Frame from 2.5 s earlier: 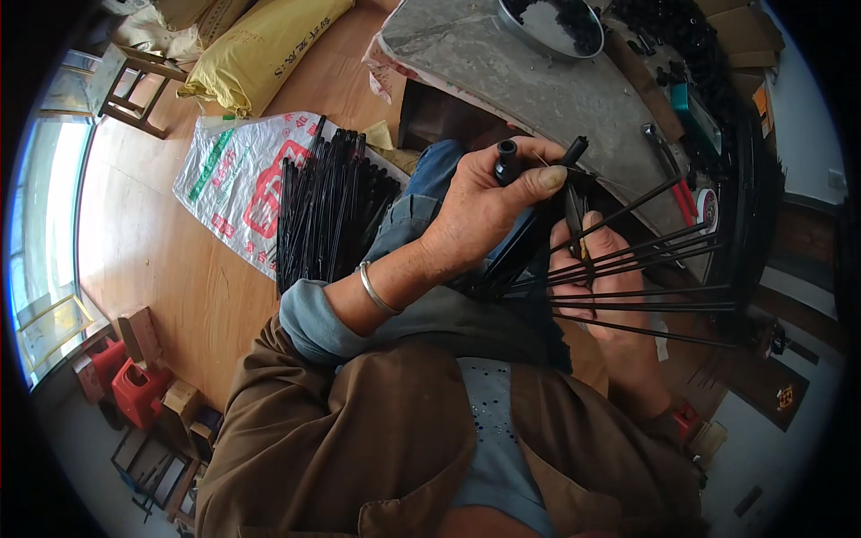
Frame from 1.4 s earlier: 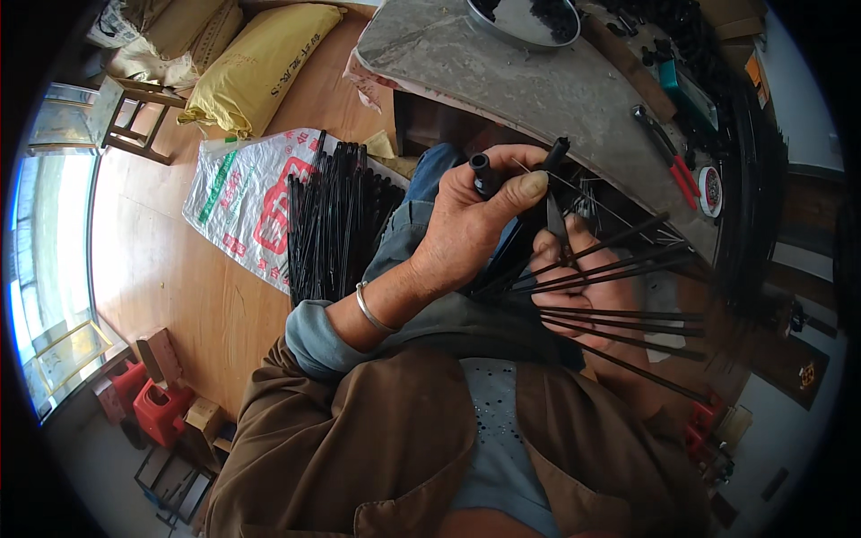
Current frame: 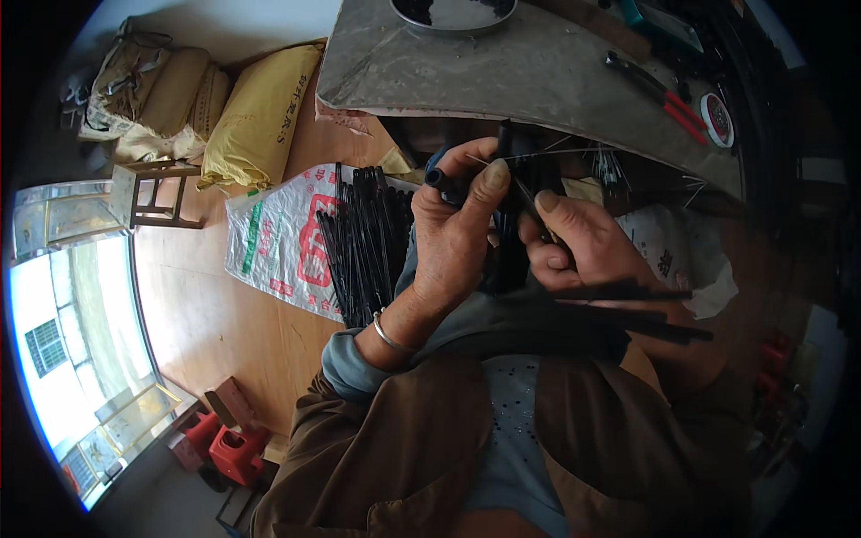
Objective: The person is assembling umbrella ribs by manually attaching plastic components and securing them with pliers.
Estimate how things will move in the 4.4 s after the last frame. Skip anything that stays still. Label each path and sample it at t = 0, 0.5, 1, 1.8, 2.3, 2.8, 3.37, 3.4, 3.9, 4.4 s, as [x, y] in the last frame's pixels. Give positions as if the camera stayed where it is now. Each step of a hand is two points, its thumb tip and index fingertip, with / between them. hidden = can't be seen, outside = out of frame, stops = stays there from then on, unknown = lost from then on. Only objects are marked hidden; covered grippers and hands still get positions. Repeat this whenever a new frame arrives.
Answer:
black umbrella rib frame: [509, 235] [502, 223] [509, 215] [507, 220] [509, 225] [525, 221] [511, 224] [510, 223] [506, 215] [504, 214]
black plastic runner sleeve: [444, 184] [438, 168] [437, 155] [439, 161] [437, 170] [439, 162] [433, 160] [435, 160] [423, 161] [419, 163]
yellow-handled needle-nose pliers: [538, 218] [527, 203] [567, 142] [610, 71] stops
left hand: [503, 169]/[506, 149] [486, 153]/[496, 138] [486, 143]/[495, 129] [485, 150]/[495, 132] [489, 157]/[494, 135] [499, 158]/[504, 141] [481, 154]/[490, 136] [480, 153]/[490, 136] [478, 151]/[483, 135] [469, 154]/[478, 138]
right hand: [547, 187]/[529, 239] [539, 182]/[519, 229] [582, 163]/[557, 201] [612, 123]/[607, 115] [505, 179]/[497, 164] [525, 177]/[511, 175] [506, 187]/[500, 172] [505, 186]/[501, 172] [500, 177]/[485, 162] [498, 175]/[484, 168]

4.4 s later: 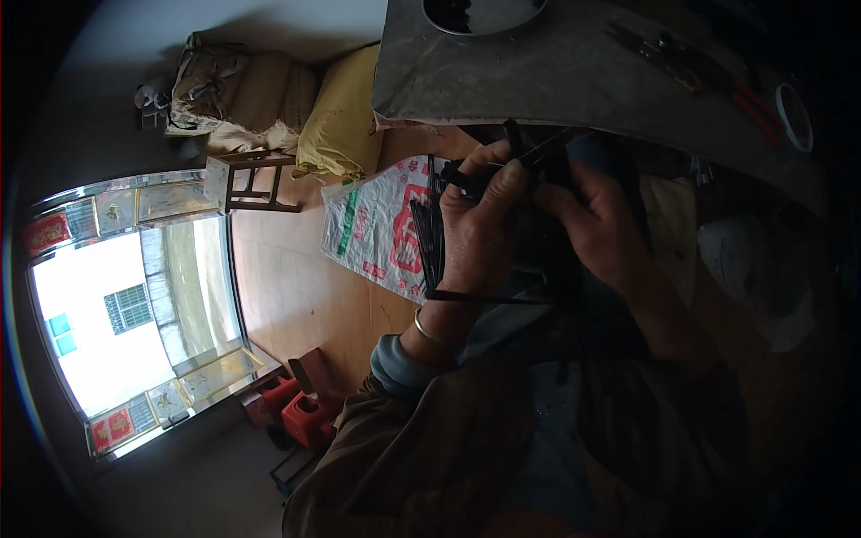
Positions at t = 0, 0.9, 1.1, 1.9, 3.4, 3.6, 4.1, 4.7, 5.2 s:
black umbrella rib frame: [545, 229] [551, 234] [552, 236] [543, 240] [559, 246] [559, 249] [565, 248] [571, 245] [563, 244]
black plastic runner sleeve: [456, 178] [458, 179] [460, 178] [459, 184] [478, 190] [474, 194] [489, 186] [503, 175] [495, 172]
left hand: [506, 167]/[517, 148] [508, 168]/[523, 154] [509, 169]/[523, 153] [518, 177]/[522, 152] [533, 196]/[547, 170] [538, 199]/[547, 174] [546, 188]/[556, 171] [551, 180]/[567, 159] [541, 171]/[557, 153]
right hand: [537, 188]/[527, 179] [543, 194]/[527, 183] [544, 195]/[529, 186] [541, 202]/[530, 184] [554, 208]/[565, 219] [551, 210]/[555, 212] [582, 185]/[574, 152] [625, 154]/[627, 146] [637, 168]/[625, 157]

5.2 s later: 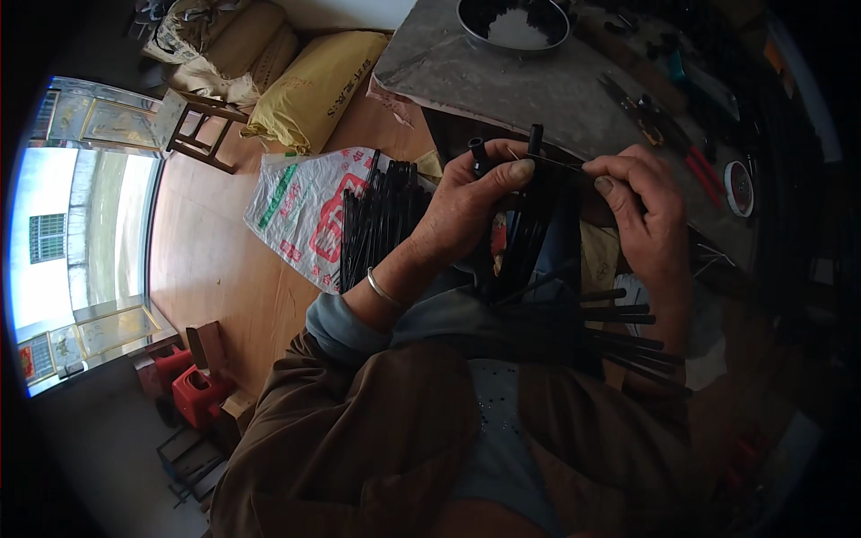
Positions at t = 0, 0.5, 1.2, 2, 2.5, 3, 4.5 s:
black umbrella rib frame: [525, 229] [521, 231] [520, 231] [521, 236] [520, 235] [527, 237] [527, 247]
black plastic runner sleeve: [479, 155] [477, 154] [479, 152] [480, 154] [482, 154] [484, 156] [443, 141]
left hand: [522, 162]/[535, 155] [522, 161]/[532, 150] [521, 162]/[530, 148] [521, 161]/[531, 149] [525, 162]/[533, 150] [532, 171]/[541, 154] [475, 126]/[499, 121]
right hand: [602, 179]/[595, 168] [604, 175]/[592, 168] [603, 172]/[585, 169] [606, 165]/[586, 160] [604, 167]/[586, 162] [579, 154]/[582, 139] [529, 191]/[532, 158]

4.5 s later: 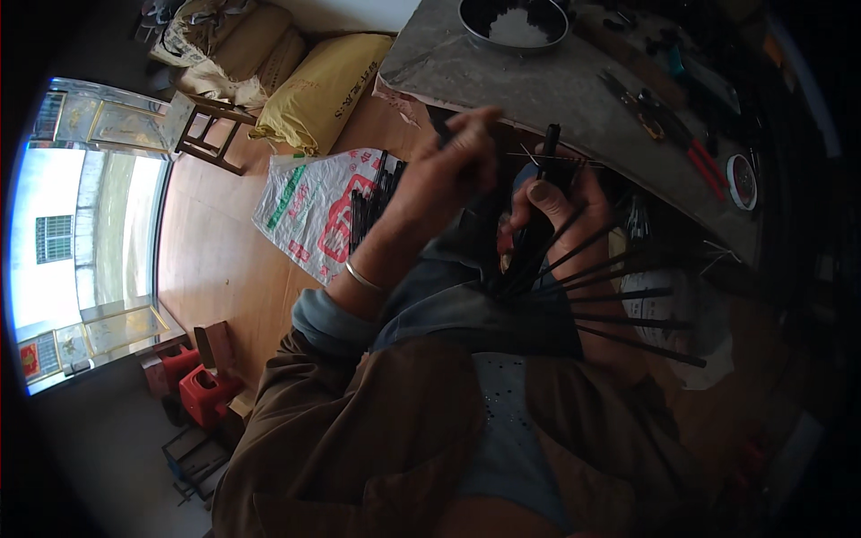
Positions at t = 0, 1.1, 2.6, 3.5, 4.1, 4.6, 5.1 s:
black umbrella rib frame: [529, 239] [513, 231] [516, 233] [536, 228] [532, 226] [534, 231] [537, 236]
black plastic runner sleeve: [445, 137] [529, 89] [524, 114] [532, 118] [533, 114] [533, 118] [545, 126]
left hand: [476, 121]/[500, 117] [534, 83]/[557, 110] [515, 148]/[526, 131] [530, 174]/[534, 147] [524, 165]/[533, 136] [519, 176]/[532, 144] [527, 187]/[541, 156]
right hand: [529, 183]/[532, 152] [509, 176]/[509, 163] [522, 168]/[510, 169] [526, 190]/[524, 197] [525, 190]/[526, 180] [522, 201]/[524, 201] [528, 208]/[532, 214]

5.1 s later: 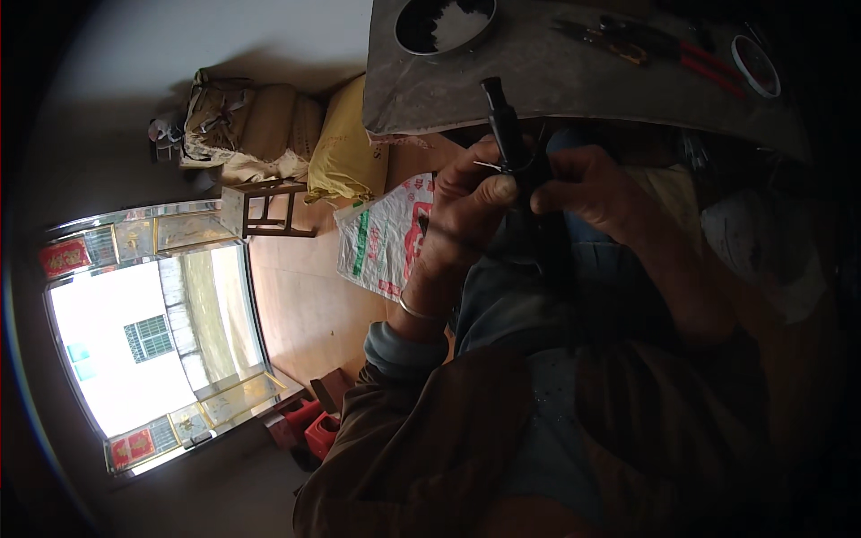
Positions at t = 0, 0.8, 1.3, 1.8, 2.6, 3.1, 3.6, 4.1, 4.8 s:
black umbrella rib frame: [543, 226] [544, 229] [541, 231] [547, 218] [530, 209] [520, 210] [521, 210] [518, 208] [511, 211]
black plastic runner sleeve: [502, 117] [493, 125] [497, 134] [499, 112] [501, 87] [484, 91] [489, 99] [484, 97] [479, 100]
left hand: [509, 185]/[514, 147] [510, 188]/[511, 170] [518, 204]/[513, 177] [514, 180]/[489, 89] [520, 140]/[483, 117] [501, 133]/[495, 119] [498, 152]/[494, 132] [499, 150]/[492, 130] [492, 156]/[478, 129]
right hand: [526, 202]/[538, 203] [525, 203]/[544, 207] [535, 213]/[509, 179] [534, 179]/[492, 161] [517, 140]/[504, 127] [515, 145]/[513, 125] [517, 156]/[514, 164] [516, 165]/[515, 169] [504, 162]/[509, 177]

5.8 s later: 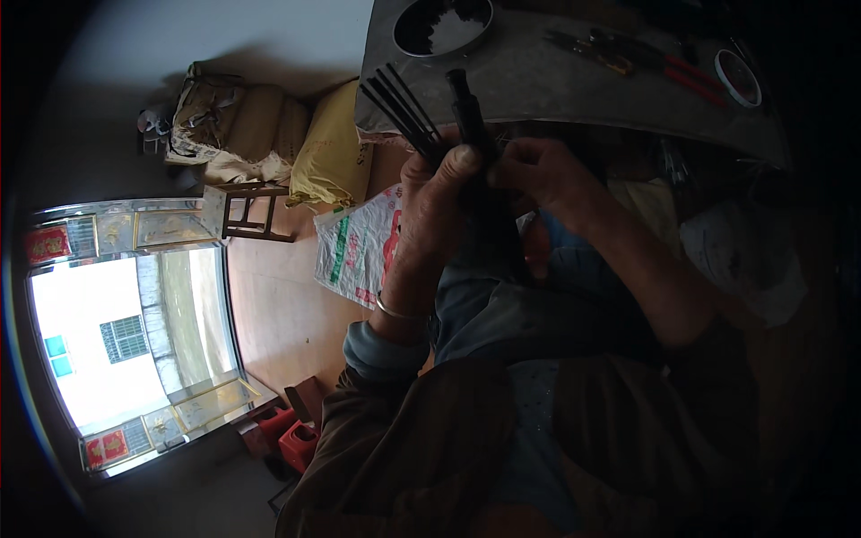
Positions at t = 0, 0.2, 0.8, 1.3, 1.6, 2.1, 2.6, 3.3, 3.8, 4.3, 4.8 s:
black umbrella rib frame: [491, 208] [487, 209] [496, 207] [496, 203] [497, 207] [501, 205] [508, 207] [505, 202] [510, 209] [498, 198] [498, 205]
black plastic runner sleeve: [467, 108] [461, 108] [485, 109] [469, 103] [471, 106] [472, 100] [477, 102] [479, 105] [483, 120] [467, 101] [473, 96]
red-handled pliers: [663, 65] [663, 65] [663, 65] [663, 65] [663, 65] [663, 65] [663, 65] [663, 65] [663, 65] [670, 25] [624, 176]
left hand: [470, 150]/[481, 130] [461, 147]/[480, 131] [465, 141]/[514, 138] [460, 136]/[504, 135] [458, 135]/[502, 134] [465, 128]/[503, 138] [465, 127]/[506, 132] [465, 132]/[505, 124] [488, 159]/[511, 126] [470, 133]/[500, 151] [474, 127]/[508, 147]
right hand: [483, 175]/[499, 180] [481, 177]/[489, 172] [498, 189]/[483, 139] [488, 163]/[475, 134] [490, 167]/[478, 135] [500, 165]/[490, 130] [535, 150]/[529, 147] [535, 151]/[537, 143] [639, 60]/[650, 59] [678, 63]/[686, 58] [627, 172]/[618, 139]

